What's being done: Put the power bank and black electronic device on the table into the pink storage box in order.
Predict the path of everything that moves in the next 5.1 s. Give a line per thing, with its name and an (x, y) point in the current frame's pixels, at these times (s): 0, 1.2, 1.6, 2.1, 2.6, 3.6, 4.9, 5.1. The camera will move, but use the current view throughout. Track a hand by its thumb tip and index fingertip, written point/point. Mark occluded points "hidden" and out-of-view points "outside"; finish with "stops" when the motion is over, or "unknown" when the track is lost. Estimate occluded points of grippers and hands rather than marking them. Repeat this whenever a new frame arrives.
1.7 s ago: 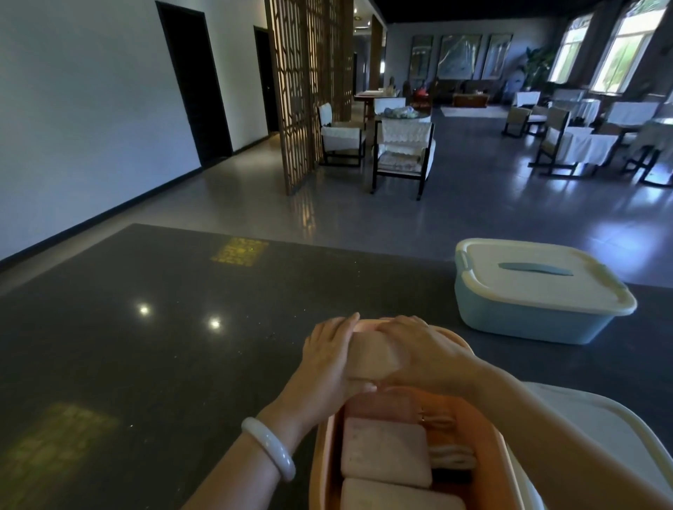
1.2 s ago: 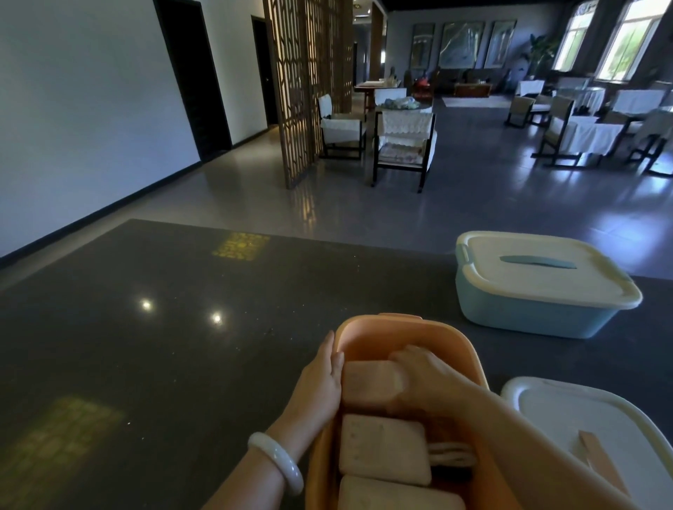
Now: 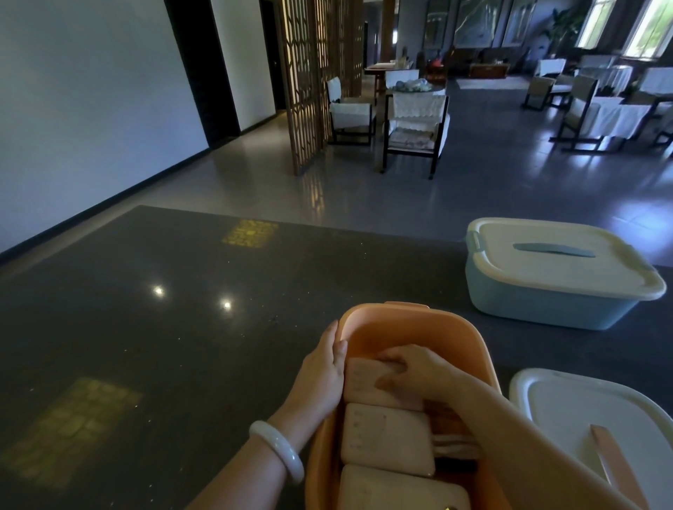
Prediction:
pink power bank: (381, 383) (385, 397) stops
left hand: (344, 335)/(335, 312) (317, 337)/(305, 316) (96, 473)/(62, 442) unknown
right hand: (377, 374)/(371, 354) (346, 325)/(336, 306) (150, 425)/(143, 390) outside unknown

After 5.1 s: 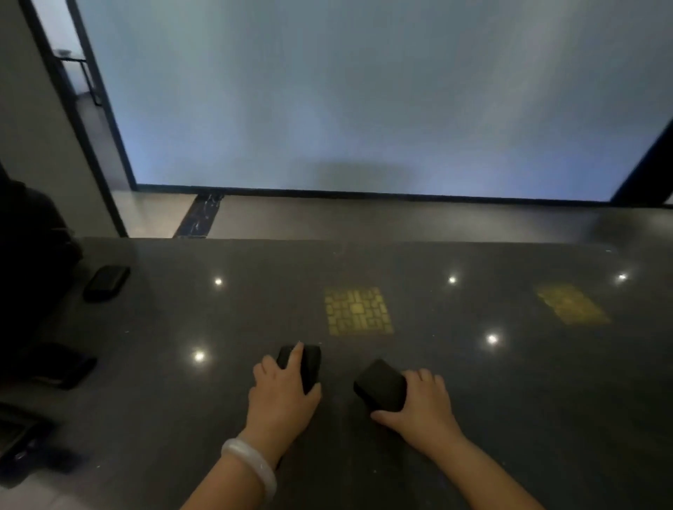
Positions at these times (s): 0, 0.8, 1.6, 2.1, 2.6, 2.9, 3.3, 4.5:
large black power bank with white label and loop cable: (386, 388) outside outside outside outside outside outside outside
black Anker power bank with strap: (299, 368) outside outside outside outside outside outside outside
left hand: (321, 377)/(298, 335) outside outside outside outside outside outside outside
right hand: (368, 409)/(396, 374) outside outside outside outside outside outside outside

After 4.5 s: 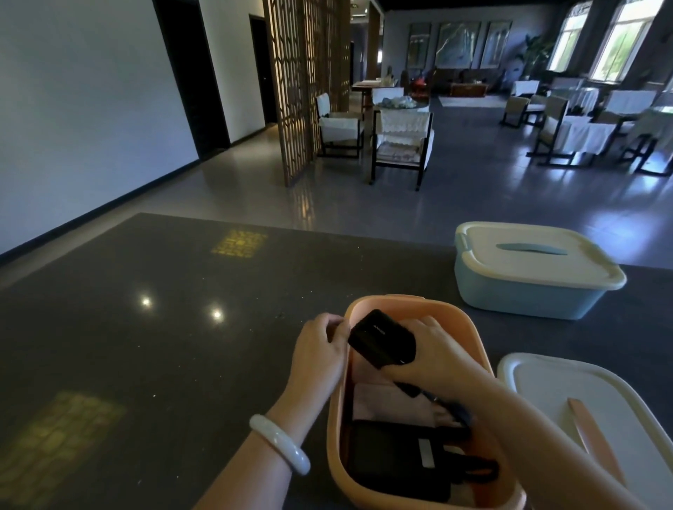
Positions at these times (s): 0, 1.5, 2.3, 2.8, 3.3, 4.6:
black Anker power bank with strap: (387, 347) (387, 394) hidden hidden hidden hidden
left hand: (348, 323)/(349, 318) (343, 345)/(340, 323) outside unknown
right hand: (378, 370)/(385, 338) (388, 417)/(373, 367) (127, 494)/(109, 458) unknown

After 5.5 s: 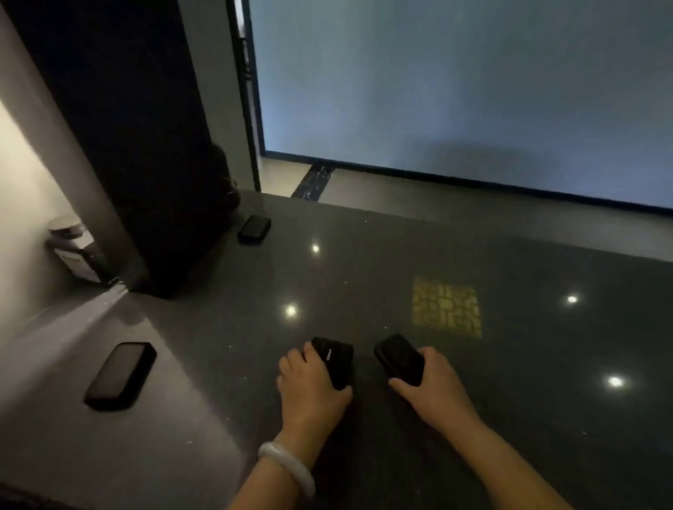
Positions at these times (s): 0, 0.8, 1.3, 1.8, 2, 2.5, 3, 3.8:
thick glossy black power bank with strap: (330, 365) outside hidden hidden hidden hidden hidden hidden

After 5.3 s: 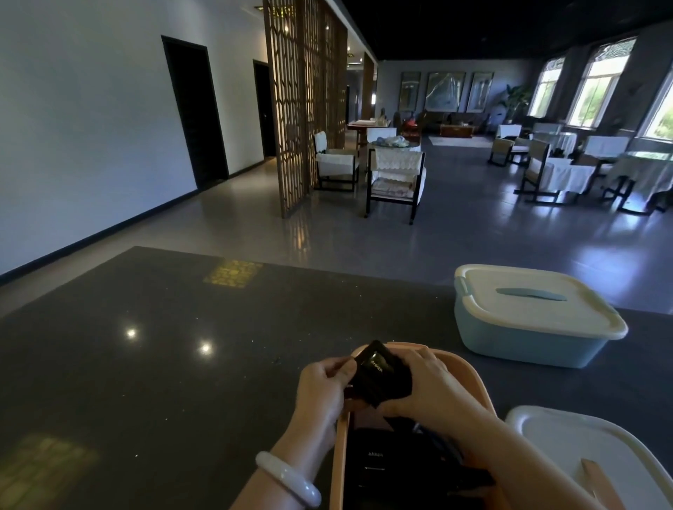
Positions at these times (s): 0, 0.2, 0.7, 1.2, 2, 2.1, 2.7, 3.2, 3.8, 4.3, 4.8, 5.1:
thick glossy black power bank with strap: (380, 376) (389, 377) (392, 403) (392, 405) (391, 407) (390, 406) (388, 413) stops
left hand: (353, 366)/(359, 361) (344, 361)/(349, 358) (358, 387)/(366, 381) (349, 385)/(351, 370) (353, 384)/(360, 372) (357, 384)/(368, 379) (167, 488)/(139, 449) unknown
right hand: (371, 411)/(379, 348) (393, 403)/(386, 349) (398, 424)/(383, 382) (397, 415)/(385, 384) (393, 403)/(384, 387) (392, 400)/(384, 385) (196, 455)/(191, 420) outside unknown

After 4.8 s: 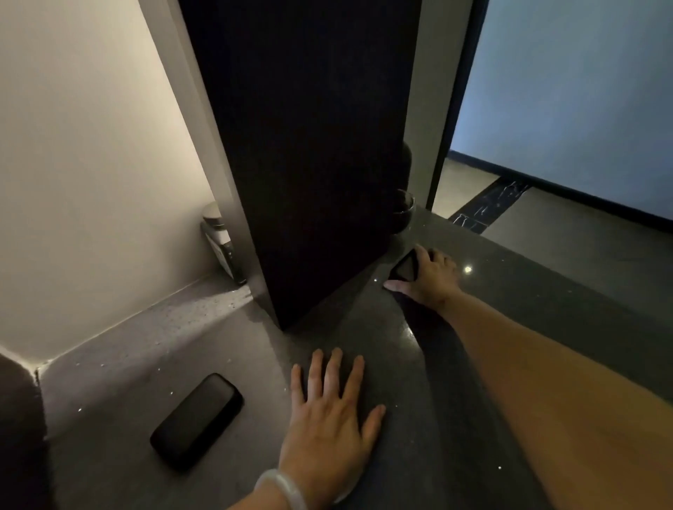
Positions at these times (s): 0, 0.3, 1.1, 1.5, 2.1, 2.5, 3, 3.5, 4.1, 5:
small black electronic device: (408, 269) (426, 327) (396, 508) (389, 505) (389, 504) outside hidden hidden hidden hidden
rounded oblong black electronic device: (197, 421) (197, 421) (197, 421) (205, 412) (236, 459) outside hidden hidden hidden hidden
left hand: (385, 405)/(364, 368) (385, 401)/(362, 350) (338, 446)/(326, 387) (242, 430)/(191, 385) (251, 492)/(212, 440) outside/(316, 489) unknown
right hand: (386, 282)/(418, 243) (397, 340)/(439, 294) outside/(398, 459) outside/(397, 471) outside/(396, 469) outside unknown

